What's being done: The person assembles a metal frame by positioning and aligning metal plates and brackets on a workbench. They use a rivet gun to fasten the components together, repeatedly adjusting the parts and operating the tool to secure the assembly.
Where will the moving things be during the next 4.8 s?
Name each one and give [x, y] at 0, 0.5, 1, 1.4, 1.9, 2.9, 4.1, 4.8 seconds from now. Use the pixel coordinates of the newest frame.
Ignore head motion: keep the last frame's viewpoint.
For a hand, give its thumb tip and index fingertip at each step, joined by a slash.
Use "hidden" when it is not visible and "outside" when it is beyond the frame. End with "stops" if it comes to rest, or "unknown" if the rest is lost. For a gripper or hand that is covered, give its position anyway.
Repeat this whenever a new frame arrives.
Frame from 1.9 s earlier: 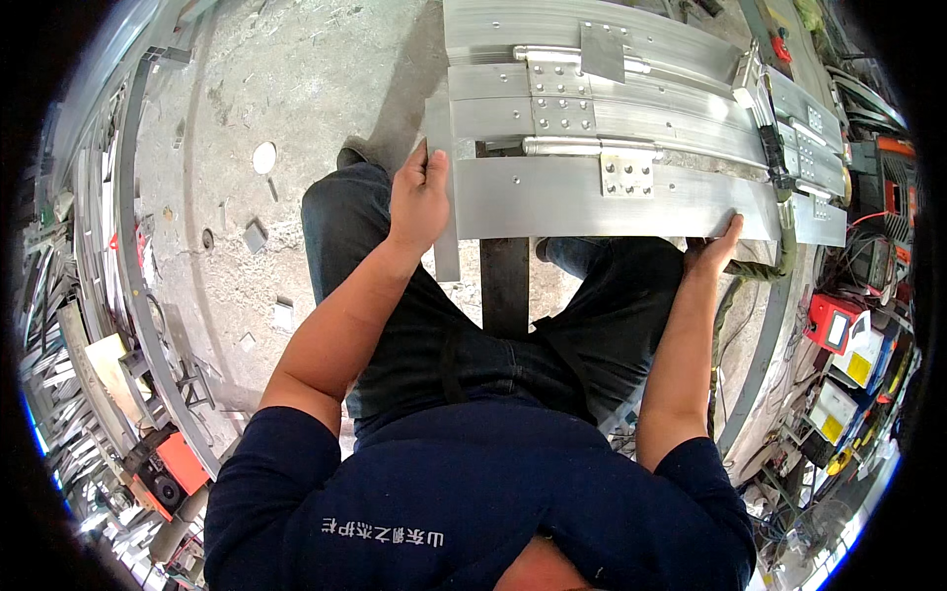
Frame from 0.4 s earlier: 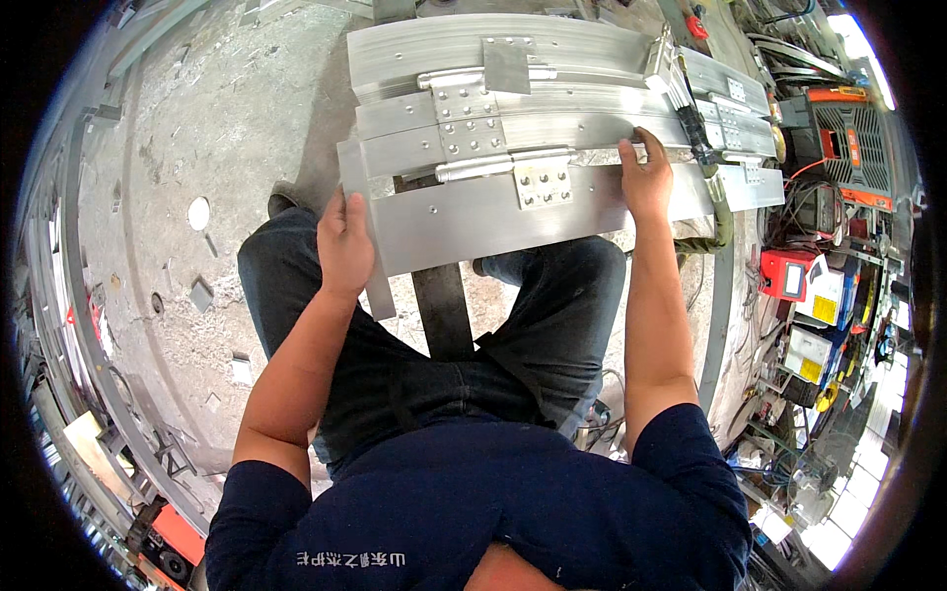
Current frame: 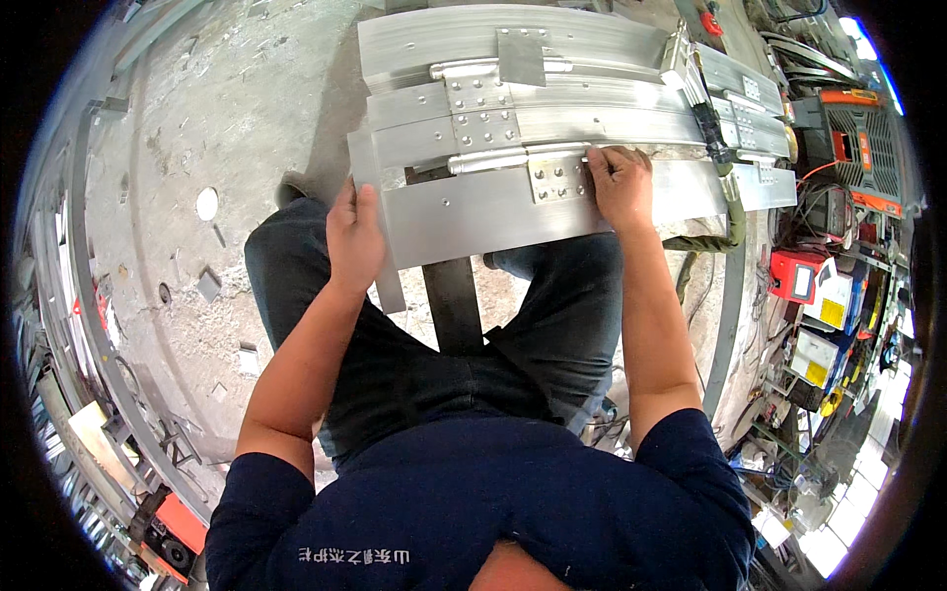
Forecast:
short flat metal strip: [374, 222] [377, 225] [360, 233] [346, 221] [348, 221] [369, 221] [379, 222] [379, 222]
long aluminum plate with hinges: [614, 194] [607, 193] [594, 191] [590, 188] [589, 188] [595, 192] [610, 189] [606, 188]
left hand: [366, 185]/[375, 175] [368, 186]/[374, 172] [355, 192]/[357, 185] [343, 184]/[343, 180] [348, 184]/[351, 182] [362, 186]/[371, 184] [373, 188]/[382, 179] [373, 186]/[384, 178]
right hand: [591, 153]/[598, 156] [581, 156]/[589, 151] [570, 159]/[575, 162] [565, 156]/[569, 159] [565, 157]/[568, 159] [577, 157]/[586, 151] [584, 154]/[591, 152] [586, 153]/[594, 150]

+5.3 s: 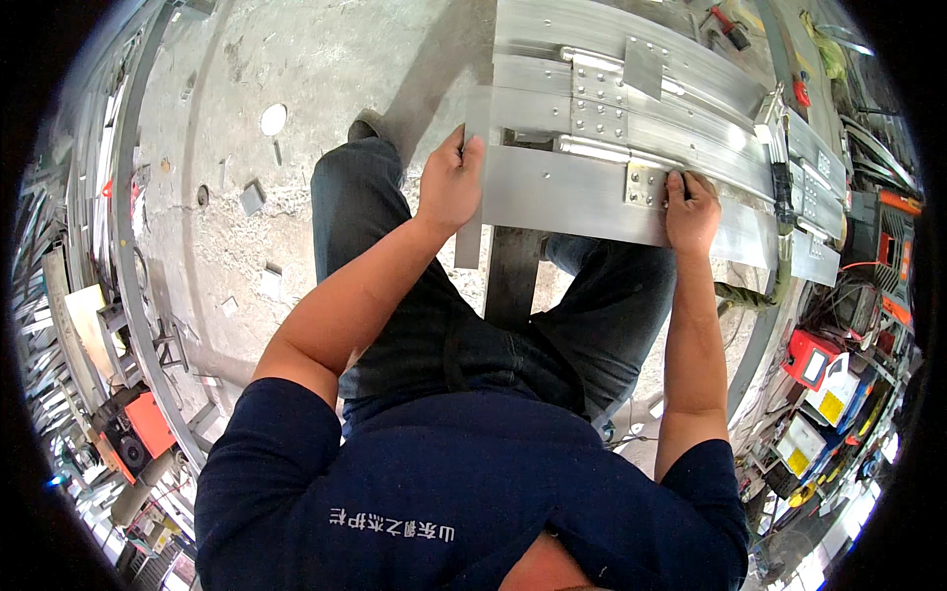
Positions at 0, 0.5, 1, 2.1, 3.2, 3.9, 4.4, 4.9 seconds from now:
short flat metal strip: [472, 177] [462, 162] [547, 34] [555, 34] stops
long aluminum plate with hinges: [681, 211] [687, 212] [671, 212] [683, 220] [659, 209] [668, 207] [695, 210] [672, 240]
left hand: [480, 137]/[484, 131] [465, 128]/[462, 128] [562, 27]/outside [606, 233]/[646, 177] [608, 233]/[653, 178] [610, 235]/[650, 178] [610, 238]/[650, 181] [605, 247]/[650, 186]
right hand: [672, 173]/[679, 171] [679, 173]/[686, 170] [666, 176]/[676, 173] [703, 198]/[714, 192] [730, 245]/[715, 232] [733, 244]/[721, 236] [757, 284]/[740, 279] [803, 283]/[782, 283]

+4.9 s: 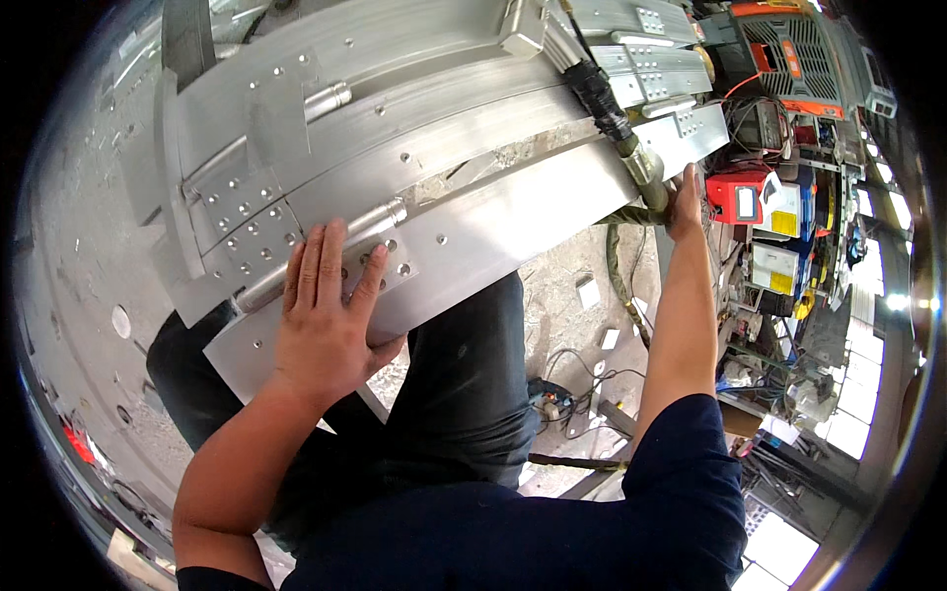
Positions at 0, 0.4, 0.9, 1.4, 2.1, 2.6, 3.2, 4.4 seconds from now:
short flat metal strip: [173, 180] [173, 180] [173, 180] [173, 180] [173, 180] [173, 180] [171, 161] [228, 347]
long aluminum plate with hinges: [496, 225] [500, 231] [489, 235] [505, 225] [485, 226] [468, 227] stops
left hand: [388, 336]/[382, 248] [386, 337]/[384, 251] [382, 336]/[378, 251] [381, 332]/[382, 245] [385, 334]/[380, 249] [381, 283]/[343, 213] [190, 187]/[158, 174] [208, 335]/[222, 319]
right hand: [690, 164]/[665, 173] [679, 145]/[650, 151] [676, 149]/[652, 151] [716, 155]/[681, 154] [734, 171]/[719, 159] [484, 267]/[503, 237] [472, 284]/[483, 261] [485, 274]/[496, 248]

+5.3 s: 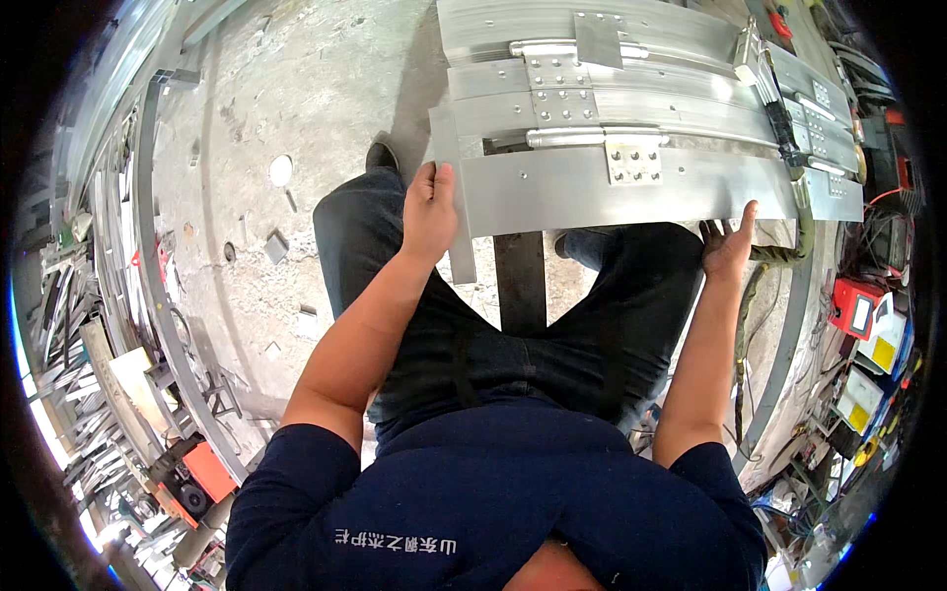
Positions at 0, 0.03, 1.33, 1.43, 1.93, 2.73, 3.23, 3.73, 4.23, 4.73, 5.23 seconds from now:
short flat metal strip: [451, 194] [454, 194] [456, 196] [458, 191] [463, 192] [454, 191] [496, 35] [503, 33] stops
long aluminum plate with hinges: [688, 183] [690, 184] [695, 182] [694, 181] [696, 178] [690, 183] [676, 179] [664, 176] [663, 180] [686, 184] [679, 174]
left hand: [447, 164]/[457, 175] [448, 164]/[457, 175] [455, 164]/[457, 173] [451, 165]/[453, 173] [458, 161]/[457, 175] [450, 161]/[449, 172] [510, 28]/[489, 7] [589, 229]/[596, 132] [591, 225]/[622, 161] [594, 224]/[623, 167] [598, 221]/[624, 166]
right hand: [750, 203]/[735, 204] [750, 198]/[731, 198] [743, 193]/[728, 191] [742, 195]/[726, 190] [741, 192]/[727, 187] [742, 193]/[731, 199] [740, 203]/[740, 214] [653, 161]/[678, 134] [639, 167]/[667, 124] [646, 225]/[648, 145] [639, 217]/[655, 148]

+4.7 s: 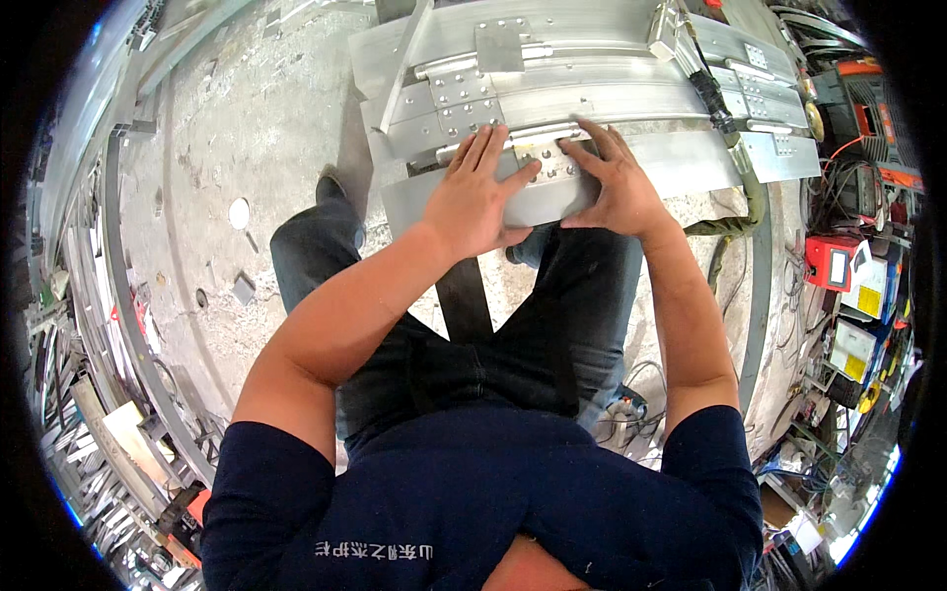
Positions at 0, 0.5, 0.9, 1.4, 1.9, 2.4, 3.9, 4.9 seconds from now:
silver welding gun with cable: [676, 43] [676, 43] [676, 43] [705, 85] [740, 150] [771, 248] [717, 212] [718, 227]
right hand: [575, 218]/[563, 139] [566, 212]/[571, 141] [563, 222]/[571, 156] [667, 69]/[683, 58] [716, 95]/[723, 88] [767, 258]/[741, 256] [709, 199]/[686, 229] [712, 218]/[691, 248]

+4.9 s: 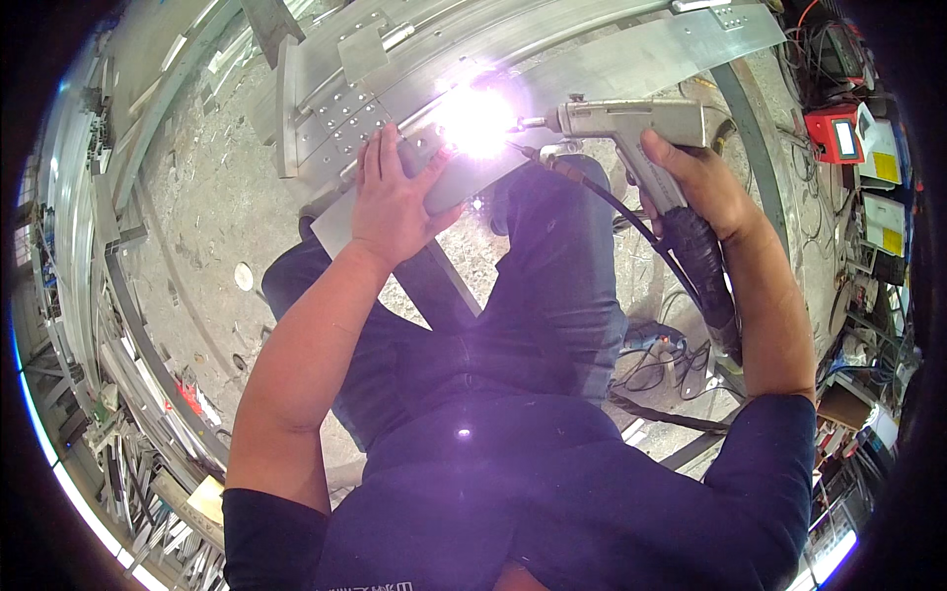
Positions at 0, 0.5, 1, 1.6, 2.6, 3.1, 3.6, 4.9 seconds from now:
silver welding gun with cable: [645, 136] [762, 190] [517, 289] [339, 315] [341, 273] [343, 278] [351, 294] [338, 281]
left hand: [457, 203]/[450, 147] [457, 199]/[452, 145] [419, 204]/[403, 161] [276, 248]/[274, 256] [275, 249]/[274, 257] [273, 248]/[272, 256] [267, 251]/[267, 259] [276, 244]/[274, 253]
right hand: [643, 127]/[638, 170] [757, 244]/[716, 190] [530, 344]/[510, 328] [380, 351]/[422, 332] [378, 315]/[421, 300] [382, 319]/[426, 305] [387, 330]/[433, 319] [381, 322]/[420, 301]

